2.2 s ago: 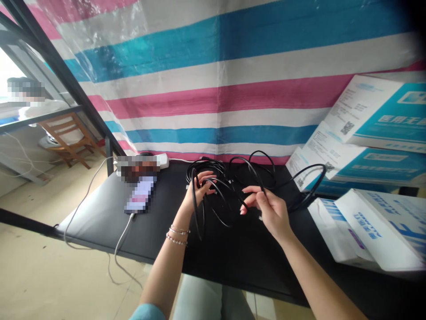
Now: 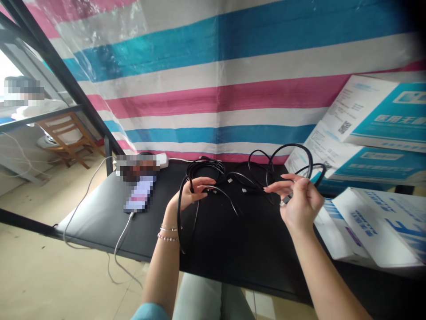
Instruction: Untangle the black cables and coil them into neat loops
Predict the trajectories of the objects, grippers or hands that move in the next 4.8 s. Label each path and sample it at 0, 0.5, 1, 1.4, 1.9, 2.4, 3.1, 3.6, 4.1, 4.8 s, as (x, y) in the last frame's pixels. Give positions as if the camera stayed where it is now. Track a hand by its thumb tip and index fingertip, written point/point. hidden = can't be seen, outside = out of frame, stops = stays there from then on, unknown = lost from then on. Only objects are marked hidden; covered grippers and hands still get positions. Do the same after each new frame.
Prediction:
thick black HDMI cable: (236, 182) (233, 182) (225, 186) (219, 196) (226, 202) (227, 209) (224, 211) (218, 207) stops
left hand: (209, 196)/(213, 181) (207, 194)/(211, 182) (208, 185)/(207, 179) (212, 182)/(212, 178) (217, 186)/(219, 173) (219, 188)/(220, 176) (212, 188)/(217, 180) (209, 185)/(212, 185) stops
right hand: (302, 177)/(283, 177) (291, 177)/(273, 179) (266, 180)/(253, 185) (256, 185)/(245, 194) (252, 186)/(242, 197) (249, 187)/(245, 201) (242, 187)/(240, 197) (239, 193)/(231, 196) (237, 209)/(230, 196) (235, 206)/(230, 198)

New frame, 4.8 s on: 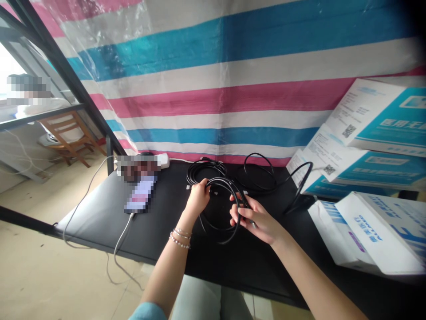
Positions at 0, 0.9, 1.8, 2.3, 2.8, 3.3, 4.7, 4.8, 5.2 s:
thick black HDMI cable: (221, 210) (228, 213) (229, 210) (231, 212) (232, 209) (232, 210) (233, 214) stops
left hand: (210, 186)/(212, 185) (217, 192)/(214, 198) (213, 191)/(218, 184) (218, 194)/(222, 188) (219, 193)/(221, 186) (221, 193)/(222, 189) (222, 194)/(223, 194) (222, 197)/(224, 191) (222, 195)/(226, 188)
right hand: (237, 209)/(232, 200) (243, 203)/(237, 199) (241, 203)/(240, 190) (249, 201)/(243, 192) (246, 196)/(242, 189) (245, 198)/(239, 194) (245, 205)/(238, 199) stops

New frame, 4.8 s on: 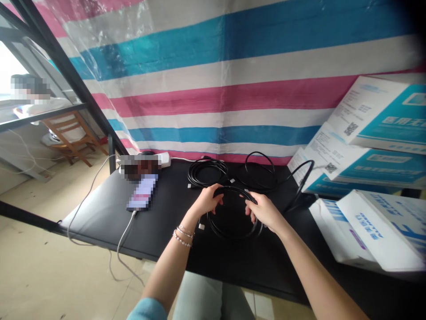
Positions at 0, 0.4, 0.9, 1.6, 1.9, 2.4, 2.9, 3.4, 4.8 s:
left hand: (223, 195)/(225, 190) (223, 194)/(227, 187) (224, 193)/(227, 187) (226, 192)/(226, 186) (228, 197)/(228, 194) (221, 189)/(214, 192) (222, 195)/(216, 195) (226, 192)/(220, 189) (220, 190)/(224, 184)

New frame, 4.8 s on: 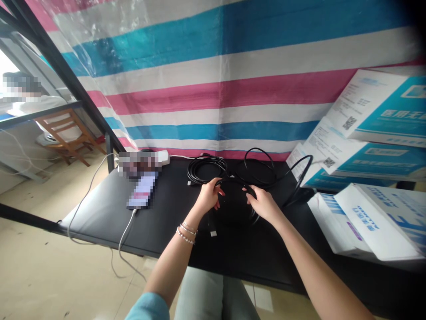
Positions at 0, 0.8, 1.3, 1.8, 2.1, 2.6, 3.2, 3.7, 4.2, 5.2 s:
thick black HDMI cable: (234, 204) (235, 207) (236, 224) (237, 219) (237, 218) (237, 222) (234, 201) (237, 200) (235, 196) (236, 190)
left hand: (220, 186)/(223, 180) (224, 191)/(227, 185) (235, 202)/(235, 198) (229, 192)/(232, 196) (232, 197)/(231, 198) (236, 199)/(235, 199) (221, 180)/(221, 184) (226, 184)/(221, 187) (223, 177)/(217, 185) (223, 177)/(220, 185)
right hand: (248, 194)/(243, 189) (249, 196)/(243, 188) (244, 200)/(234, 196) (246, 194)/(241, 189) (245, 196)/(240, 190) (242, 197)/(236, 192) (243, 188)/(241, 186) (248, 182)/(251, 191) (253, 181)/(243, 184) (253, 180)/(262, 198)

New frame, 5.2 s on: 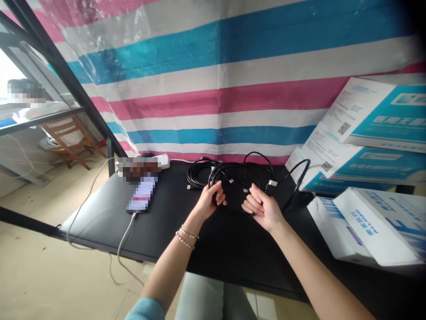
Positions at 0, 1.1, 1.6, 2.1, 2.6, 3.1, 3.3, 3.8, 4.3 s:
thick black HDMI cable: (234, 194) (235, 197) (238, 203) (239, 205) (239, 201) (222, 183) (214, 177) (235, 180) (243, 185)
left hand: (222, 181)/(219, 189) (224, 182)/(214, 189) (225, 187)/(219, 187) (225, 187)/(219, 196) (221, 181)/(214, 192) (206, 174)/(201, 189) (198, 173)/(197, 188) (220, 180)/(218, 193) (232, 190)/(231, 195)
right hand: (252, 184)/(260, 202) (245, 189)/(247, 186) (247, 186)/(247, 190) (243, 189)/(245, 192) (246, 189)/(249, 186) (253, 185)/(251, 180) (252, 186)/(250, 180) (243, 190)/(246, 185) (257, 187)/(259, 185)

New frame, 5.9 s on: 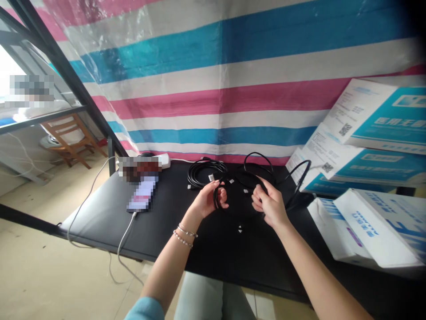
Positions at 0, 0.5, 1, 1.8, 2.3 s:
thick black HDMI cable: (240, 198) (241, 209) (242, 222) (237, 205) (228, 193)
left hand: (219, 183)/(224, 184) (211, 177)/(223, 183) (233, 202)/(232, 204) (223, 186)/(222, 191) (214, 179)/(213, 185)
right hand: (254, 183)/(252, 175) (249, 188)/(243, 179) (241, 198)/(235, 190) (256, 186)/(246, 182) (242, 198)/(240, 188)

